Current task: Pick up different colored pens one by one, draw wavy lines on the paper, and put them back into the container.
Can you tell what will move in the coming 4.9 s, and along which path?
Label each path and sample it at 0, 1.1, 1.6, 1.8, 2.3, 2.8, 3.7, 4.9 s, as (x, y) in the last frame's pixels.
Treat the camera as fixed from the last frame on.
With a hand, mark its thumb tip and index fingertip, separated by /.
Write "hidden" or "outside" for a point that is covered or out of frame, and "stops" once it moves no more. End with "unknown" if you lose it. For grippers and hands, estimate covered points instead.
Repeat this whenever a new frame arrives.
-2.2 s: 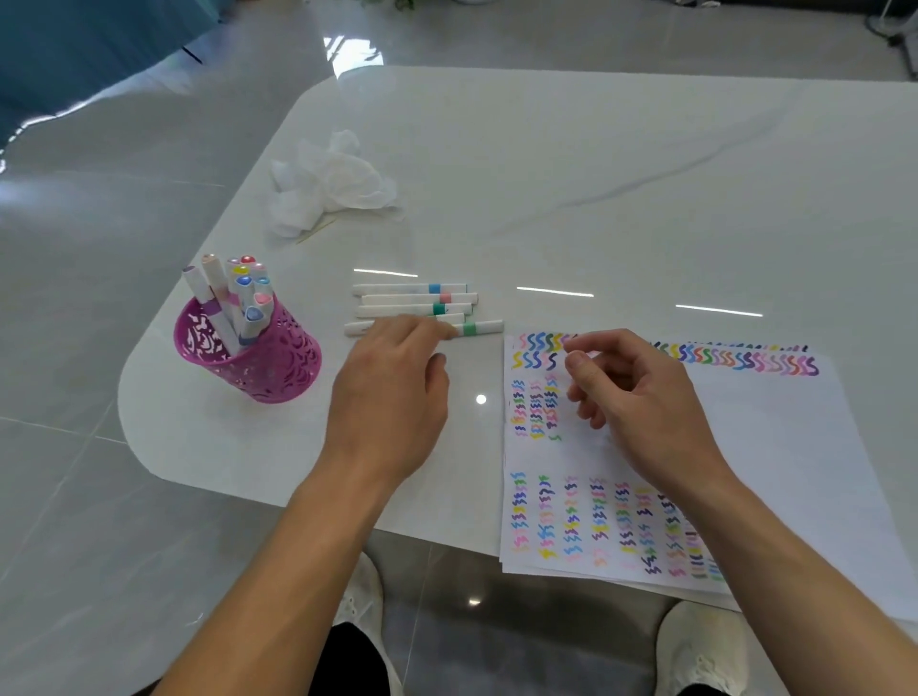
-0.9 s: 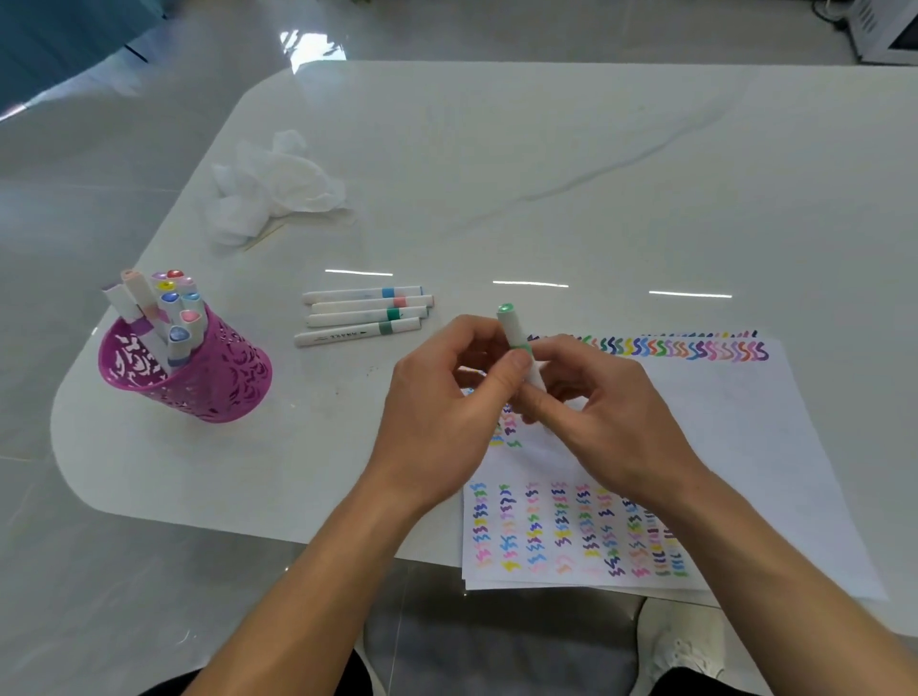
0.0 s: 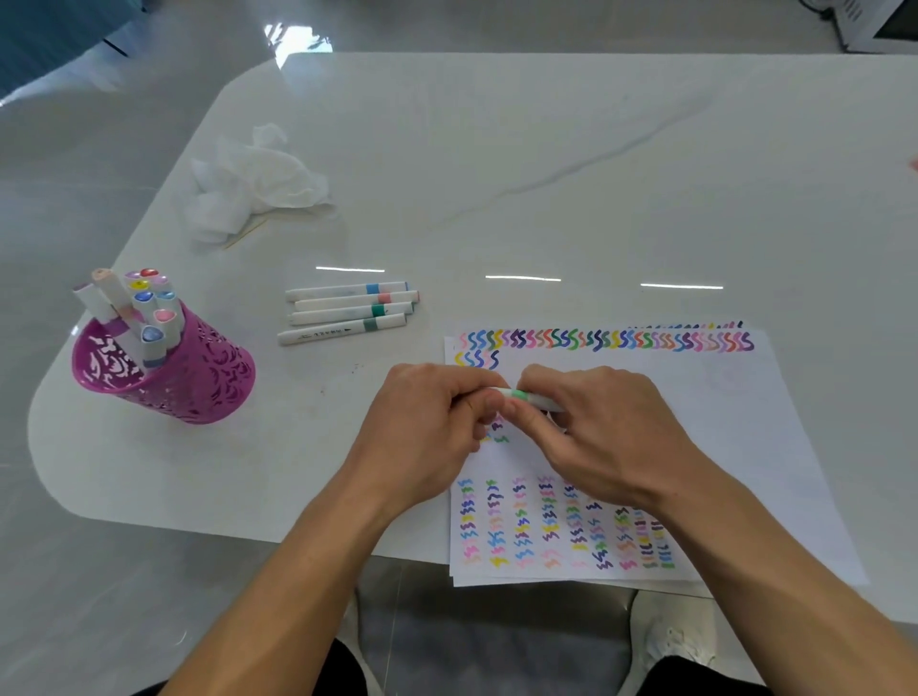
white marker with light green band: (536, 402) (560, 370) (564, 373) (563, 371) (566, 374) (589, 361) (555, 345) (521, 337)
left hand: (488, 388)/(510, 390) (470, 391)/(471, 376) (470, 393)/(471, 376) (472, 394)/(471, 373) (473, 393)/(467, 374) (470, 390)/(467, 371) (478, 369)/(489, 352) (457, 351)/(465, 336)
right hand: (504, 394)/(537, 414) (516, 370)/(532, 332) (525, 360)/(534, 359) (527, 356)/(534, 356) (529, 364)/(535, 367) (542, 347)/(552, 344) (537, 334)/(519, 343) (516, 328)/(497, 332)

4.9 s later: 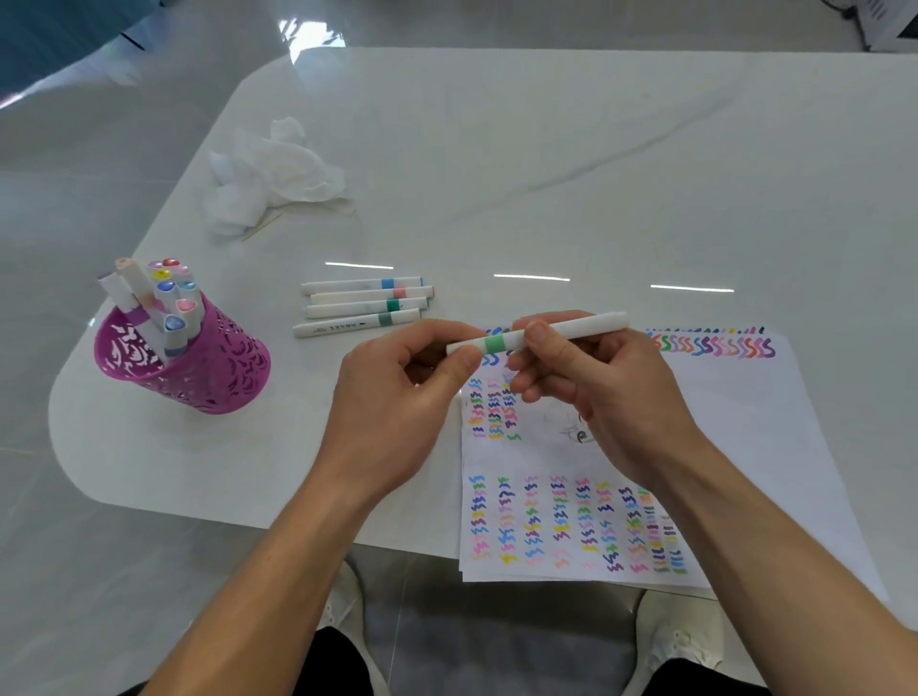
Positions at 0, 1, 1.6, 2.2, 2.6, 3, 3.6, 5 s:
white marker with light green band: (539, 334) (78, 288) (98, 309) (155, 327) stops
white marker with gray-green band: (357, 323) (357, 323) (357, 323) (357, 323) (357, 323) (356, 321) (398, 355) (531, 389)
left hand: (474, 347)/(483, 332) (87, 280)/(63, 235) (109, 306)/(90, 270) (157, 347)/(130, 283) (277, 319)/(294, 283) (374, 346)/(384, 312) (400, 359)/(398, 347) (499, 379)/(518, 371)
right hand: (534, 325)/(515, 329) (544, 336)/(533, 327) (525, 343)/(516, 335) (525, 343)/(515, 335) (537, 341)/(530, 336) (567, 346)/(561, 339) (564, 357)/(560, 350) (515, 391)/(526, 400)

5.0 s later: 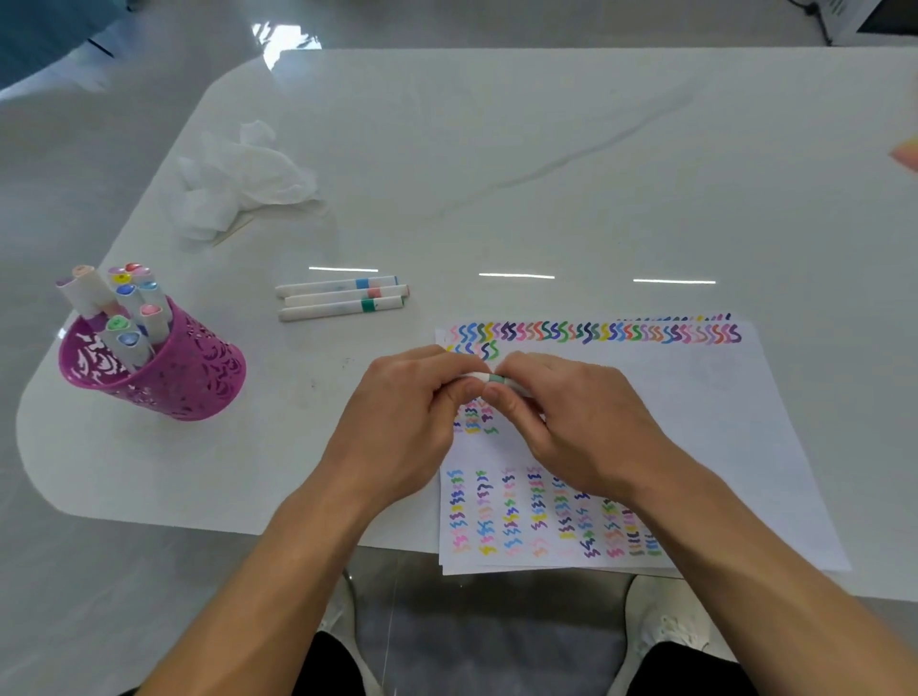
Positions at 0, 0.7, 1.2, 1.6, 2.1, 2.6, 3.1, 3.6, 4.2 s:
white marker with gray-green band: (505, 382) (540, 345) (560, 356) (561, 362) (562, 367) (559, 365) (563, 368) (571, 350) (564, 320)
left hand: (471, 373)/(491, 365) (458, 350)/(463, 336) (480, 388)/(480, 369) (478, 408)/(477, 387) (477, 410)/(480, 387) (478, 409)/(480, 386) (478, 409)/(478, 386) (469, 406)/(472, 381) (457, 350)/(461, 330)
right hand: (486, 384)/(500, 393) (538, 346)/(527, 323) (516, 345)/(527, 339) (522, 348)/(530, 342) (527, 351)/(540, 360) (527, 350)/(538, 357) (530, 360)/(544, 368) (532, 336)/(542, 338) (551, 310)/(537, 321)

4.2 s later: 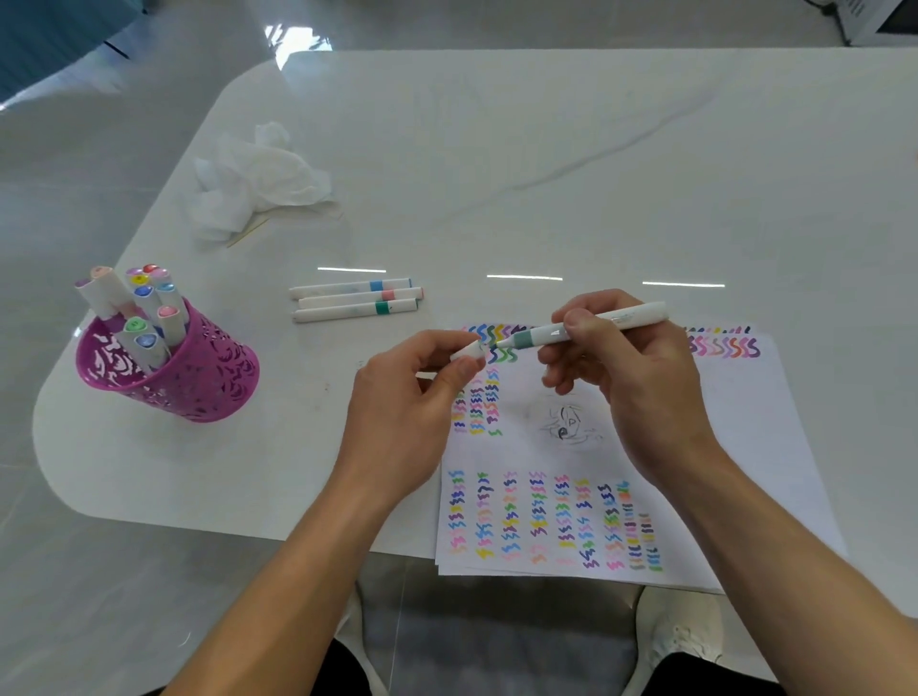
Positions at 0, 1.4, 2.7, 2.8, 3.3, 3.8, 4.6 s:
white marker with gray-green band: (585, 326) (275, 290) (131, 317) (137, 325) (143, 336) stops
white marker with teal band: (354, 310) (354, 310) (354, 310) (354, 310) (354, 310) (353, 310) (435, 303)
left hand: (474, 355)/(478, 334) (259, 258)/(246, 236) (134, 318)/(151, 303) (139, 309)/(136, 293) (325, 345)/(335, 311) (371, 345)/(370, 285) (425, 316)/(424, 297)
right hand: (572, 316)/(557, 327) (533, 332)/(535, 326) (531, 339)/(519, 336) (530, 339)/(518, 336) (536, 341)/(525, 337) (540, 346)/(529, 342) (529, 349)/(522, 342)

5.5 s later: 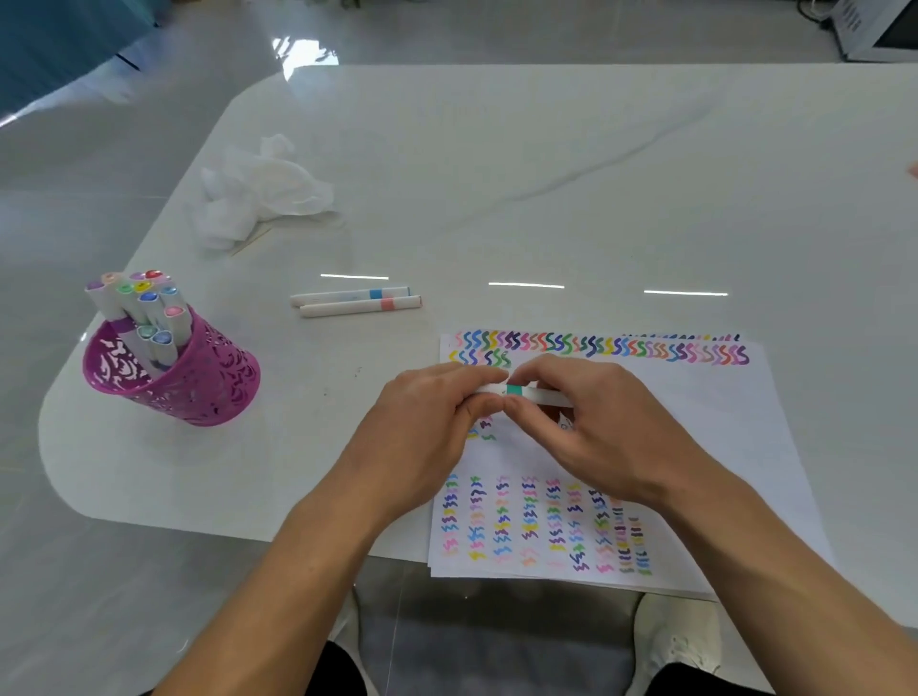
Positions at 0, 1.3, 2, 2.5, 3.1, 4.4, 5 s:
white marker with teal band: (536, 396) (553, 366) (572, 384) (575, 386) (591, 352) (554, 349) (549, 350)
left hand: (500, 391)/(508, 365) (485, 412)/(485, 398) (491, 421)/(487, 404) (491, 419)/(485, 402) (474, 400)/(476, 385) (472, 375)/(490, 357) (481, 371)/(489, 344)
right hand: (505, 398)/(506, 387) (535, 368)/(537, 338) (536, 367)/(557, 376) (536, 376)/(558, 383) (543, 340)/(546, 332) (525, 346)/(523, 361) (518, 346)/(508, 360)

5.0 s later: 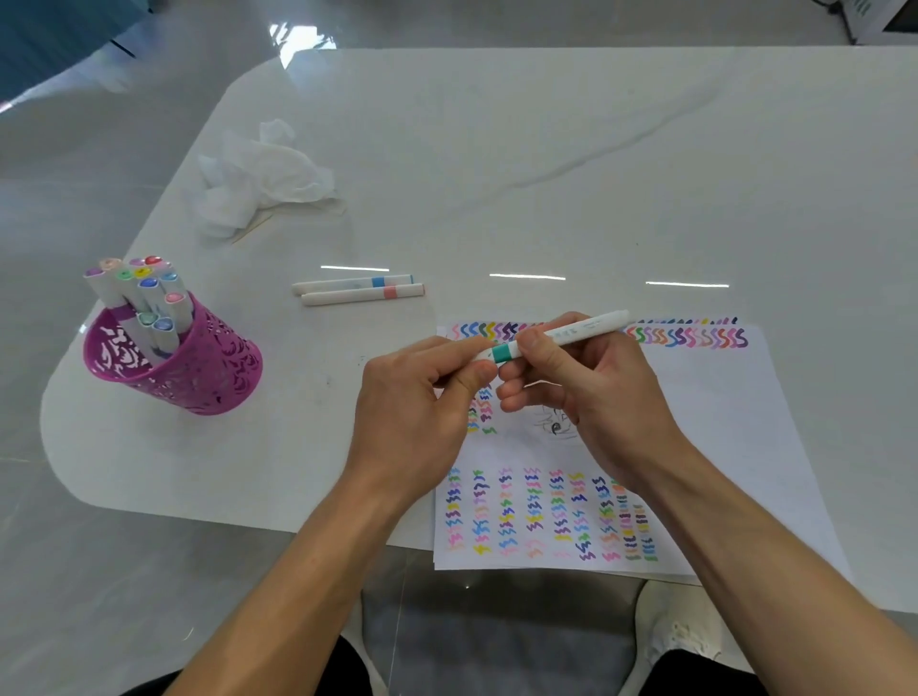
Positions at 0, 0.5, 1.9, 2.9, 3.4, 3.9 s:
white marker with teal band: (555, 337) (317, 296) hidden (145, 347) stops
white marker with pink band: (363, 294) (363, 294) (363, 294) (362, 304) (405, 309) (482, 351)
left hand: (487, 359)/(494, 331) (314, 272)/(307, 248) (192, 336)/(159, 268) (381, 330)/(389, 286) (400, 307)/(402, 298) (474, 342)/(482, 307)
right hand: (524, 332)/(514, 347) (534, 317)/(527, 315) (520, 322)/(512, 330) (558, 334)/(551, 336) (546, 335)/(535, 337) (474, 381)/(479, 347)

